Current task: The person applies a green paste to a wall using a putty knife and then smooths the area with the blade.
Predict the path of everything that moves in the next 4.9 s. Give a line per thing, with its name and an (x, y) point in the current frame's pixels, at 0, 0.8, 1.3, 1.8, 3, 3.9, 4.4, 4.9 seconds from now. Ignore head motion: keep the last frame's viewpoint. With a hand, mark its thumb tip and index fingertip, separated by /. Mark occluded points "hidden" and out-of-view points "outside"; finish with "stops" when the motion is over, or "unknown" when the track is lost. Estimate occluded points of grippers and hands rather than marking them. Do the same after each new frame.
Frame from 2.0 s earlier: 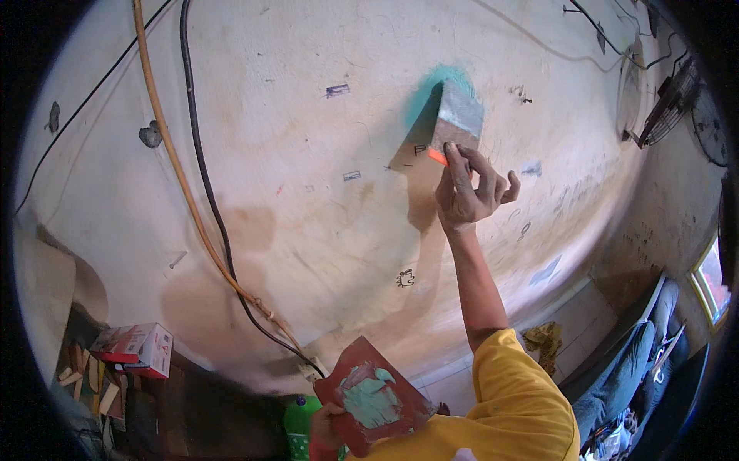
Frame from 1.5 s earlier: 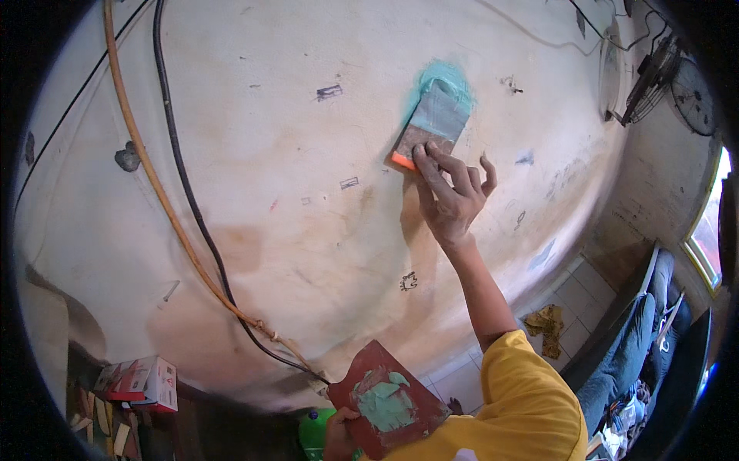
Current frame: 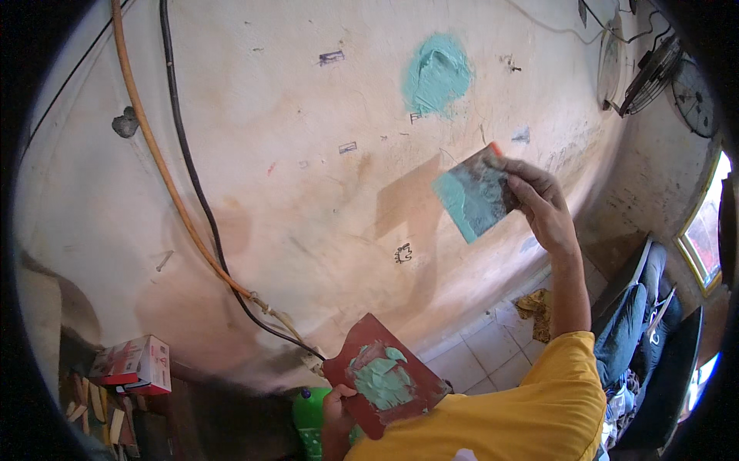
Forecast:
metal putty knife with orange grip: (476, 192) (472, 61) (448, 72) (438, 89) (417, 147) (442, 94) (443, 64) (450, 36)
dark red board with green paste: (383, 377) (405, 363) (393, 366) (392, 364) (398, 365) (410, 357) stops
left hand: (351, 390)/(362, 373) (371, 377)/(385, 363) (360, 378)/(375, 363) (359, 377)/(374, 359) (366, 377)/(380, 362) (379, 372)/(391, 355) stops
right hand: (512, 176)/(497, 162) (488, 97)/(473, 71) (462, 106)/(448, 82) (444, 122)/(432, 96) (428, 190)/(408, 161) (471, 95)/(466, 68) (476, 51)/(471, 30) (487, 24)/(480, 5)

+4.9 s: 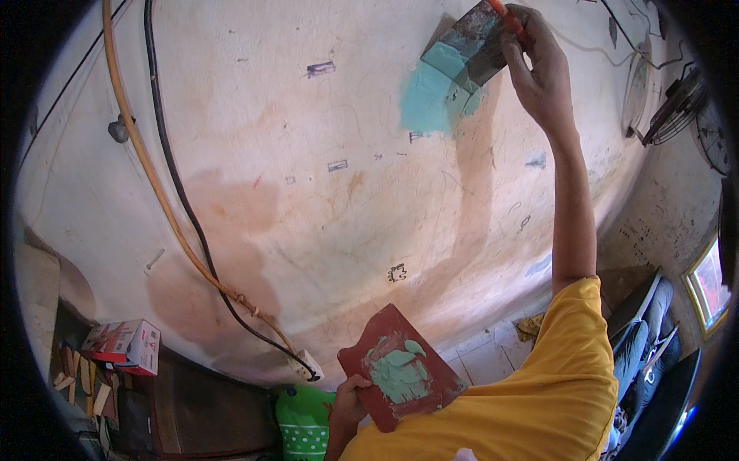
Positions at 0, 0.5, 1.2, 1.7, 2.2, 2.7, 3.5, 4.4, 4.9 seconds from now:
metal putty knife with orange grip: (470, 45) (472, 72) (519, 54) (468, 68) (504, 27) (458, 45) (535, 44) (449, 346) (419, 293)
dark red board with green paste: (398, 369) (399, 370) (401, 368) (407, 366) (409, 365) (408, 364) (406, 365) (389, 373) (370, 378)
left hand: (366, 383)/(380, 365) (366, 383)/(380, 368) (369, 382)/(383, 367) (372, 379)/(387, 365) (379, 372)/(389, 364) (376, 379)/(387, 362) (372, 382)/(382, 367) (347, 389)/(364, 366) (326, 397)/(337, 381)
right hand: (513, 35)/(506, 13) (508, 68)/(504, 41) (548, 53)/(544, 33) (494, 59)/(477, 27) (533, 14)/outside (500, 29)/outside (568, 50)/(567, 30) (477, 343)/(469, 340) (442, 286)/(427, 282)

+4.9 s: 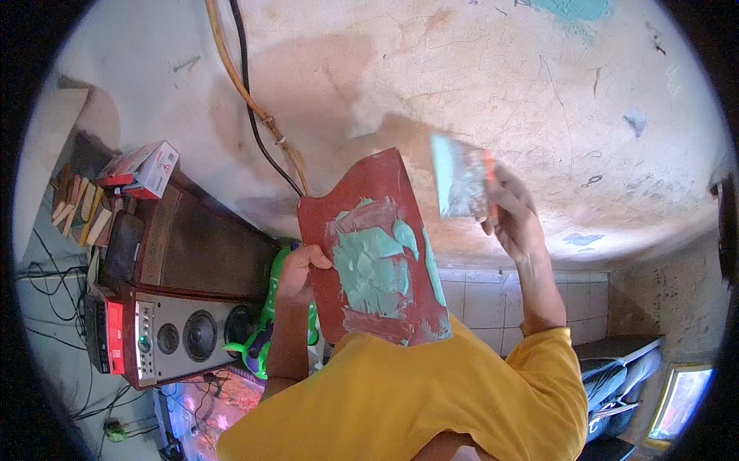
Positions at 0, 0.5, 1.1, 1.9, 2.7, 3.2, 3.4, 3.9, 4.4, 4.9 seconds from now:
metal putty knife with orange grip: (464, 180) (447, 198) (417, 198) (433, 229) (442, 176) (424, 221) (423, 238) (438, 255) (596, 103) (619, 124)
dark red board with green paste: (373, 254) (364, 268) (359, 265) (337, 258) (347, 288) (347, 287) (349, 276) (353, 264) (373, 253) (381, 257)
left hand: (320, 257)/(339, 244) (320, 268)/(341, 253) (307, 264)/(339, 242) (295, 265)/(311, 248) (306, 265)/(317, 260) (313, 265)/(320, 263) (315, 263)/(324, 259) (317, 262)/(323, 261) (319, 256)/(334, 244) (325, 257)/(351, 244)
right hand: (492, 183)/(478, 173) (476, 189)/(466, 183) (450, 220)/(437, 210) (457, 236)/(454, 232) (447, 149)/(436, 137) (423, 199)/(411, 187) (421, 216)/(408, 205) (435, 230)/(410, 222) (626, 135)/(631, 113) (660, 166)/(646, 102)

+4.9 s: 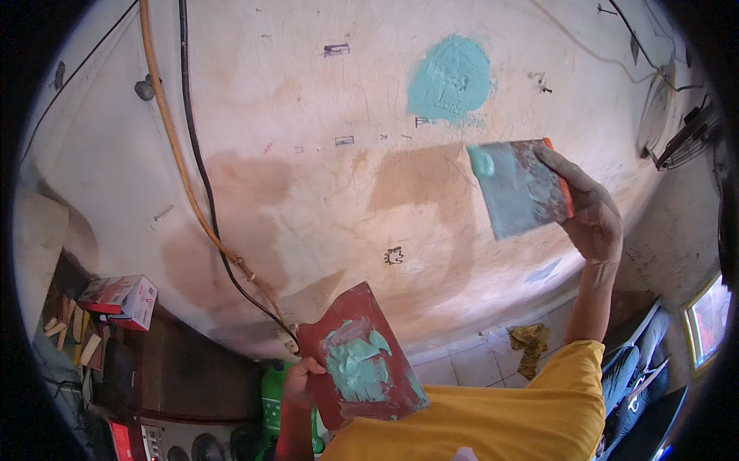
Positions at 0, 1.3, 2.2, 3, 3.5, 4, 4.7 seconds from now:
metal putty knife with orange grip: (521, 187) (466, 54) (495, 101) (447, 136) (456, 99) (469, 80) (477, 52)
dark red board with green paste: (359, 360) (388, 355) (389, 356) (396, 356) (398, 352) stops
left hand: (312, 370)/(331, 356) (349, 361)/(365, 351) (347, 364)/(365, 351) (359, 360)/(375, 352) (353, 359)/(375, 352) (358, 358)/(378, 349) (361, 356)/(380, 349)
right hand: (562, 204)/(542, 150) (490, 20)/(498, 22) (531, 79)/(530, 70) (478, 148)/(476, 135) (480, 98)/(486, 86) (487, 82)/(489, 65) (494, 50)/(494, 19)

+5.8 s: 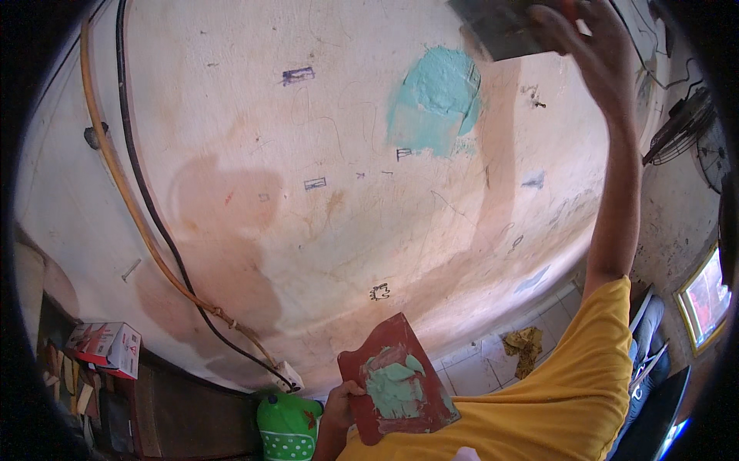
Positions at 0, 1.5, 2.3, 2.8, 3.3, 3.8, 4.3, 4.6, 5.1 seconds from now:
metal putty knife with orange grip: (510, 23) (480, 109) (434, 100) (403, 94) (392, 75) outside (490, 142) (461, 95) (466, 114)
right hand: (541, 14)/outside (513, 105)/(505, 93) (443, 89)/(425, 71) (401, 60)/(372, 53) (379, 42)/(348, 38) outside (517, 158)/(518, 144) (490, 96)/(482, 94) (486, 114)/(482, 114)

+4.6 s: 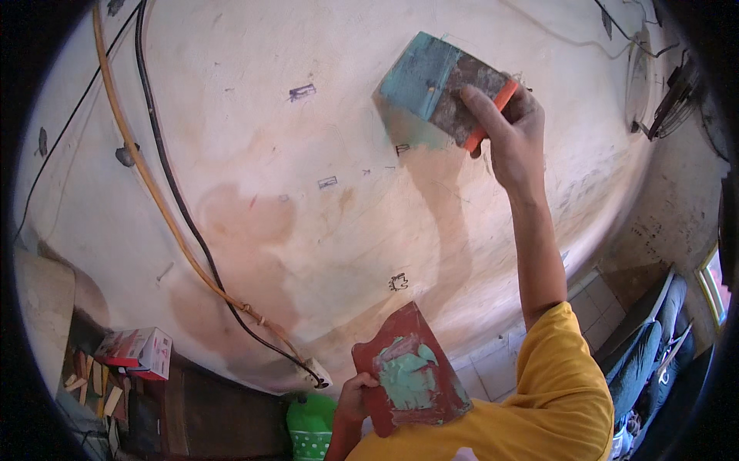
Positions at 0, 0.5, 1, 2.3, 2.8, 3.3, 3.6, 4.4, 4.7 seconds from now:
metal putty knife with orange grip: (446, 91) (455, 107) (448, 97) (445, 125) (508, 145) (475, 125) (447, 120) (426, 61) (424, 57)
right hand: (471, 89)/(467, 88) (472, 105)/(470, 106) (470, 103)/(467, 103) (461, 138)/(454, 140) (522, 163)/(513, 148) (513, 122)/(501, 116) (489, 114)/(468, 111) (426, 34)/(389, 10) (422, 22)/outside

